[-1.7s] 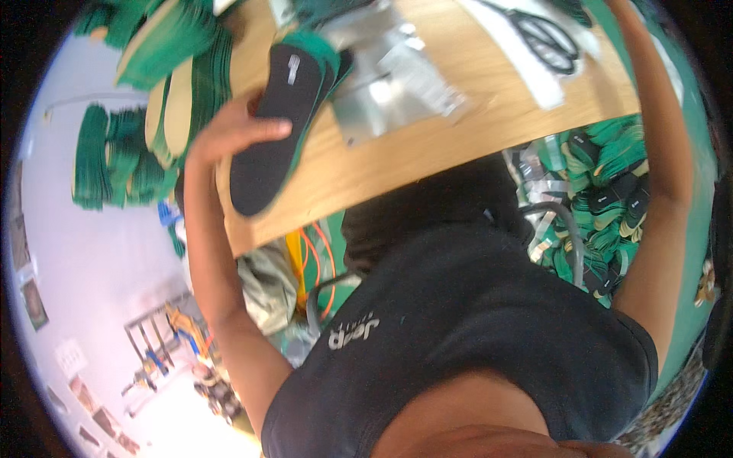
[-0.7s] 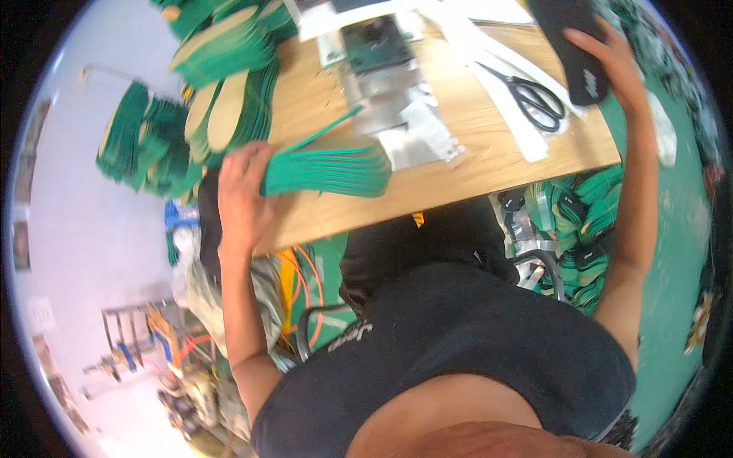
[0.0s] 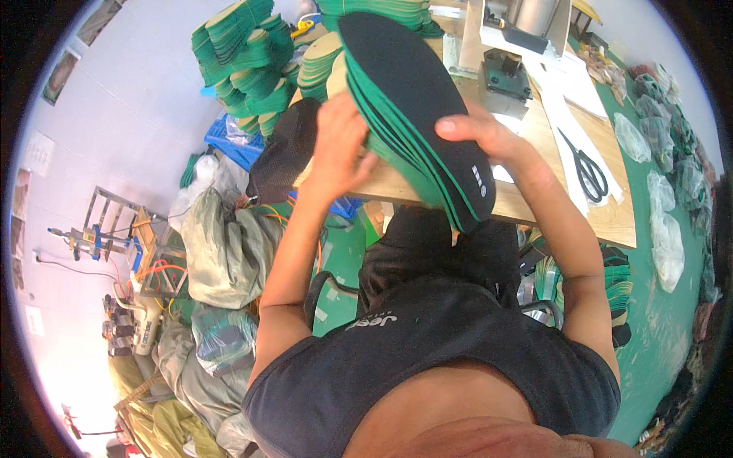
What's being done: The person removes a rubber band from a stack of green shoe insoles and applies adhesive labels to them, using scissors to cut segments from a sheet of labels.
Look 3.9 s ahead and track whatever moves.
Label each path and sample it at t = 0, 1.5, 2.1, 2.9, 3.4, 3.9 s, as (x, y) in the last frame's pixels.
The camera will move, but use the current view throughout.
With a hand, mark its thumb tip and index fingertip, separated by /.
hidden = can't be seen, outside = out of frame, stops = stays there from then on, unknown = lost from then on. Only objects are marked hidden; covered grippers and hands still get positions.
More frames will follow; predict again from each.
stack of green and black insoles: (389, 155) (368, 121) (366, 131) (357, 271) (447, 216) (585, 154)
stack of green and black insoles: (418, 114) (379, 153) (370, 166) (389, 355) (466, 312) (570, 192)
yellow rubber band: hidden hidden (387, 121) (402, 218) (461, 123) (593, 207)
left hand: (368, 145)/(377, 109) (371, 174)/(332, 96) (369, 192)/(341, 118) (398, 196)/(412, 196) (410, 107)/(428, 84) (556, 231)/(565, 221)
right hand: (436, 129)/(405, 100) (404, 165)/(376, 86) (394, 172)/(369, 93) (410, 299)/(370, 242) (487, 250)/(490, 161) (567, 209)/(611, 157)

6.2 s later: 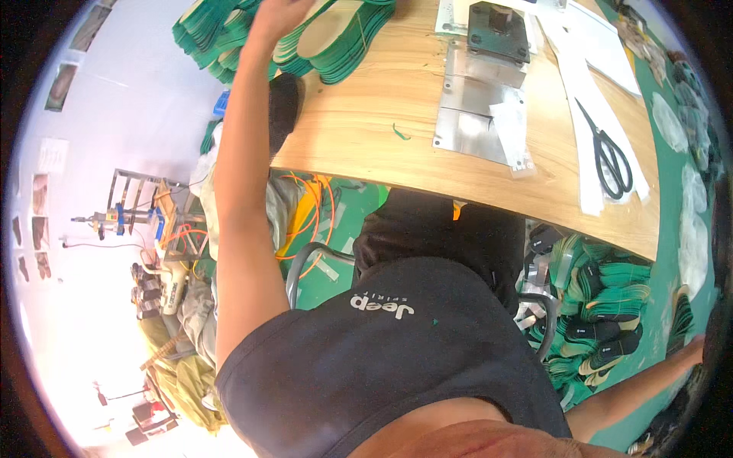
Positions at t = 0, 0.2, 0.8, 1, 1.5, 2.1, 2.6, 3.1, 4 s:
stack of green and black insoles: hidden outside outside outside (369, 1) (355, 122) (349, 139) (349, 140) (328, 74)
stack of green and black insoles: hidden hidden outside outside outside (376, 130) (377, 136) (392, 143) (398, 145)
left hand: outside outside outside (323, 1)/outside outside (328, 100)/(315, 64) (353, 118)/(326, 67) (348, 117)/(330, 74) (311, 79)/(286, 30)

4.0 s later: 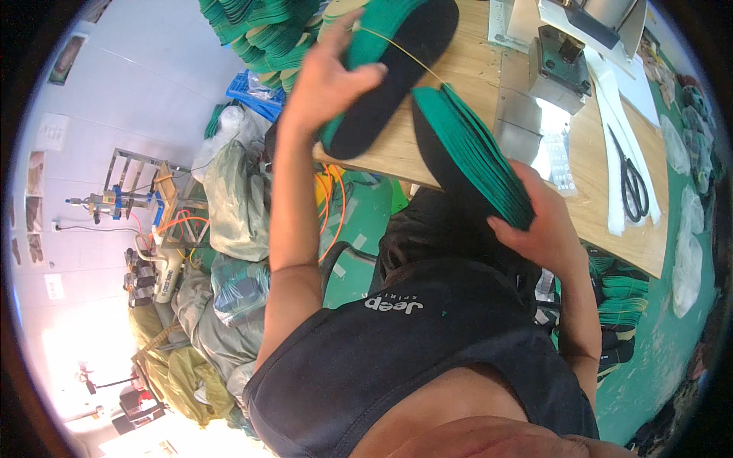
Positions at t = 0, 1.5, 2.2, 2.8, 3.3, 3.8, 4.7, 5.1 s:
stack of green and black insoles: (472, 158) (495, 147) (498, 140) (499, 147) (507, 148) (498, 141) (488, 112) (492, 100)
left hand: (386, 70)/(358, 10) (447, 157)/(464, 104) (441, 144)/(454, 88) (438, 109)/(434, 83) (429, 144)/(430, 83) (427, 160)/(420, 71) (426, 111)/(412, 53) (427, 107)/(408, 51)
right hand: (493, 219)/(505, 160) (537, 182)/(550, 144) (539, 175)/(552, 132) (554, 163)/(562, 148) (556, 192)/(578, 149) (547, 193)/(564, 149) (552, 148)/(565, 109) (549, 137)/(564, 107)

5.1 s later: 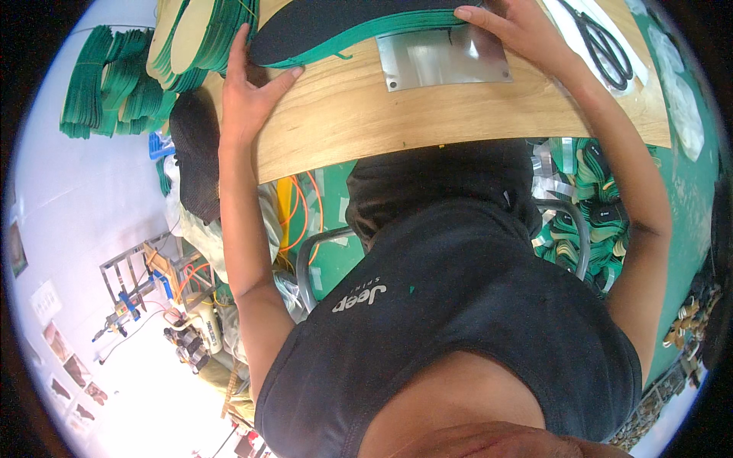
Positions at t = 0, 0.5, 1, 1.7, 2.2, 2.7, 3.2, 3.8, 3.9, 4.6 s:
stack of green and black insoles: (361, 21) (355, 24) (352, 25) (352, 25) (352, 25) (351, 27) (369, 25) (373, 17) stops
translucent label sheet: hidden hidden (499, 17) (529, 65) (421, 77) (430, 40) (442, 52) (457, 17) (457, 17) (456, 26)
left hand: (301, 71)/(249, 29) (297, 74)/(241, 31) (271, 93)/(223, 54) (491, 93)/(486, 98) (388, 48)/(400, 49) outside outside (394, 25)/outside (394, 26)/outside (390, 36)/outside
right hand: (464, 22)/outside (463, 17)/outside (488, 16)/outside (549, 79)/(552, 65) (427, 92)/(422, 104) (441, 31)/(435, 55) (456, 37)/(455, 65) (466, 8)/(460, 31) (463, 7)/(457, 28) (459, 9)/(453, 32)

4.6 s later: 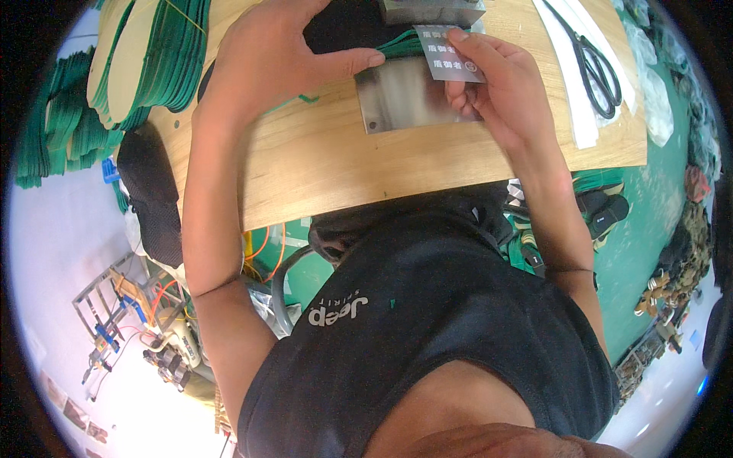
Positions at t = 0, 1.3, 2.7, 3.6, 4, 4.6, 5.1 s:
stack of green and black insoles: (349, 32) (341, 34) (356, 28) (338, 37) (346, 33) (354, 27) (335, 38)
translucent label sheet: (449, 52) (441, 34) (502, 36) (441, 34) (441, 36) (529, 21) (433, 25)
left hand: (369, 60)/outside (263, 21)/(255, 36) (355, 43)/outside (280, 16)/(277, 14) (377, 52)/(359, 6) (323, 36)/(313, 7) (266, 14)/outside
right hand: (455, 31)/(444, 58) (462, 31)/(458, 63) (523, 45)/(508, 56) (469, 33)/(463, 57) (470, 39)/(462, 58) (527, 35)/(515, 39) (465, 34)/(459, 53)

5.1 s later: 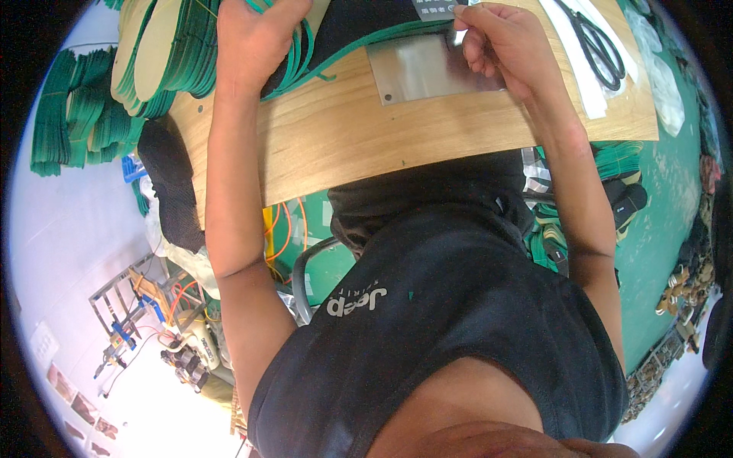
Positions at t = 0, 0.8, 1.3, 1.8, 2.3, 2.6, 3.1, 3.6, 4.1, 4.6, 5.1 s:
stack of green and black insoles: (349, 25) (359, 14) (354, 21) (364, 13) (363, 5) (368, 12) (341, 26) (344, 26) (351, 21) stops
translucent label sheet: (438, 9) (475, 15) (441, 4) outside outside hidden hidden hidden hidden hidden hidden
translucent label sheet: hidden hidden hidden hidden hidden outside (481, 1) (434, 10) (432, 1) stops
left hand: (285, 3)/outside (380, 18)/outside outside (376, 31)/outside (356, 31)/outside (367, 47)/outside (266, 7)/outside outside outside outside outside
right hand: (467, 15)/(464, 33) (486, 17)/(485, 12) (464, 24)/(459, 0) (460, 20)/(457, 9) outside outside (498, 6)/(493, 1) (442, 50)/(428, 15) (450, 57)/(433, 10) (450, 60)/(435, 7) (442, 63)/(445, 32)

